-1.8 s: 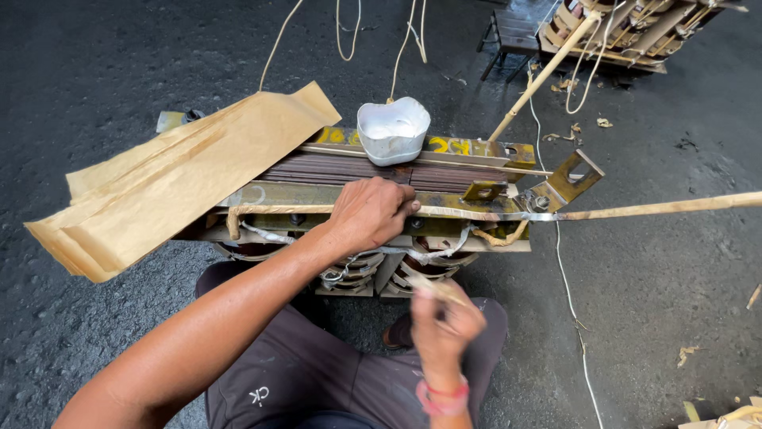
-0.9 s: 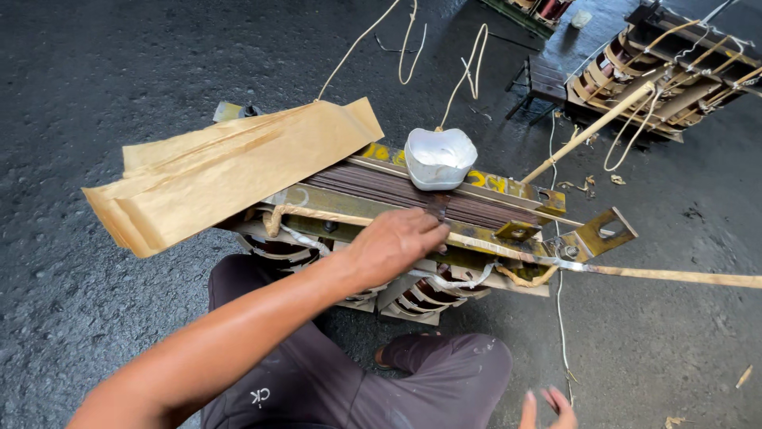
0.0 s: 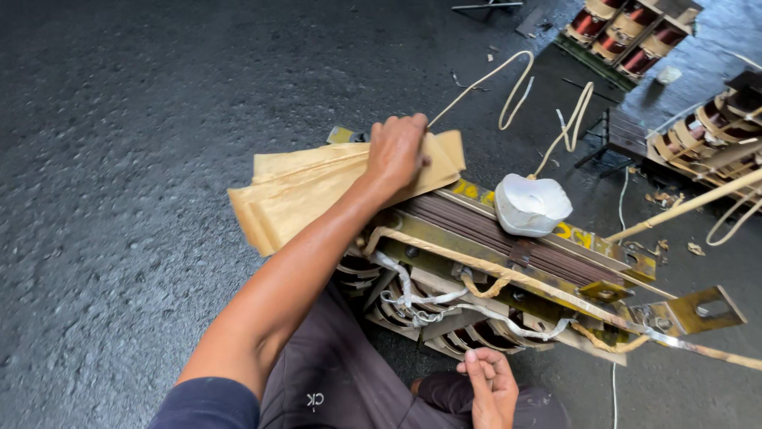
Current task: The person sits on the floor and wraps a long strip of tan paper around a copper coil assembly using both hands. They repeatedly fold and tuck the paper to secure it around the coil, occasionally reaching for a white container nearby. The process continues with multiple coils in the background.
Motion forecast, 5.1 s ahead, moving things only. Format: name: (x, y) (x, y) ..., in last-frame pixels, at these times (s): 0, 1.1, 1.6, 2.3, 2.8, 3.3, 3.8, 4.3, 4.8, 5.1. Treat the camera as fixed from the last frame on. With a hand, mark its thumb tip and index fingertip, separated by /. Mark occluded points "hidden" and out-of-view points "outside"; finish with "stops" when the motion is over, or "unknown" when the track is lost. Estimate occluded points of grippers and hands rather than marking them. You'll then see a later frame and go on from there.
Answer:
long tan paper strip: (333, 194) (381, 182) (386, 148) (340, 226) (505, 380) (544, 332) (526, 367) (471, 372) (456, 379) (476, 364)
left hand: (430, 153)/(422, 130) (407, 126)/(404, 124) (392, 100)/(396, 81) (388, 283)/(403, 241) (501, 345)/(520, 319) (553, 374)/(584, 331) (499, 338)/(504, 321) (444, 356)/(448, 343) (435, 356)/(437, 345) (451, 343)/(457, 334)
right hand: (470, 357)/(473, 353) (469, 199)/(497, 191) (419, 188)/(457, 168) (439, 293)/(429, 251) outside/(477, 370) (493, 377)/(524, 350) (571, 374)/(567, 367) (593, 327)/(597, 339) (592, 343)/(598, 332) (559, 358)/(599, 354)

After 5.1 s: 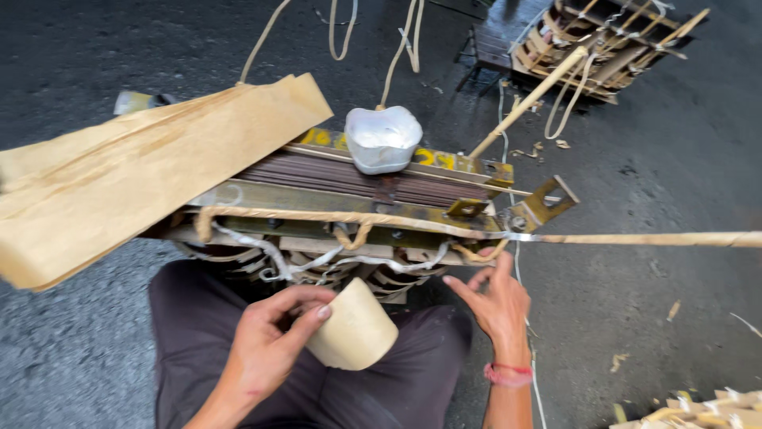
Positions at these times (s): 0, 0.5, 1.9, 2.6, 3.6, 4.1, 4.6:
long tan paper strip: (354, 327) (396, 297) (355, 316) (349, 341) (384, 210) (404, 290) (412, 286)
left hand: (328, 312)/(336, 300) (383, 337)/(371, 264) (400, 268)/(416, 278) (405, 280)/(417, 288) (383, 108)/(415, 133) (447, 206)/(468, 228) (423, 254)/(435, 280)
right hand: (453, 283)/(485, 269) (419, 302)/(445, 268) (436, 241)/(464, 208) (423, 277)/(462, 225) (305, 388)/(314, 345) (476, 148)/(551, 133) (523, 132)/(602, 118)

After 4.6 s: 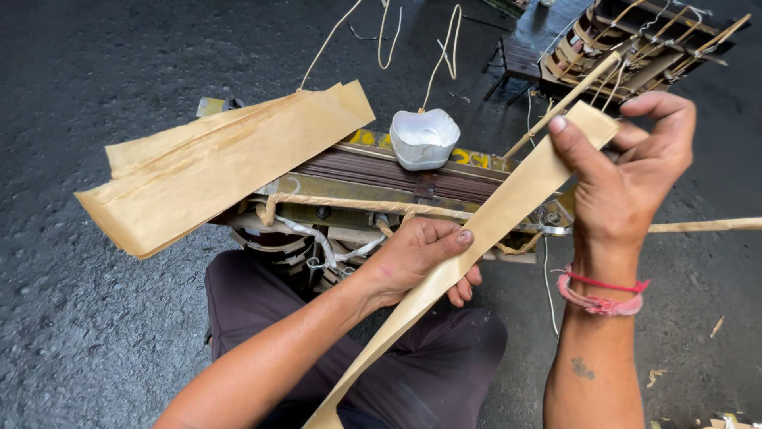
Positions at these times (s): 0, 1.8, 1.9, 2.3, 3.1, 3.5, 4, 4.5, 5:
long tan paper strip: (458, 260) hidden (493, 270) (384, 307) (381, 323) (388, 302) (432, 290) (439, 308) (435, 304)
left hand: (467, 232)/(476, 258) (362, 317)/(359, 335) (346, 306)/(352, 313) (367, 312)/(383, 305) (381, 316)/(395, 316) (382, 295)/(399, 288) (428, 274)/(448, 269) (442, 272)/(462, 262) (443, 273)/(464, 274)

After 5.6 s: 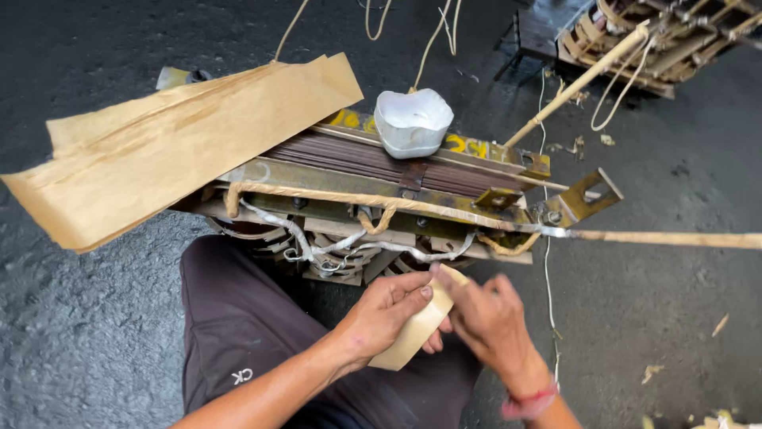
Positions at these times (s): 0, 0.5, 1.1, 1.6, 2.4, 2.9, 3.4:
long tan paper strip: (419, 319) (431, 315) (423, 302) (437, 312) (440, 286) (417, 277) (416, 279)
left hand: (425, 291)/(448, 289) (414, 250)/(420, 221) (417, 197)/(399, 203) (408, 221)/(406, 201) (423, 183)/(429, 183) (437, 200)/(438, 178) (436, 199)/(443, 179)
right hand: (456, 304)/(446, 268) (456, 302)/(451, 298) (440, 268)/(434, 266) (460, 270)/(454, 271) (470, 248)/(466, 245) (450, 227)/(450, 223) (430, 232)/(430, 222)

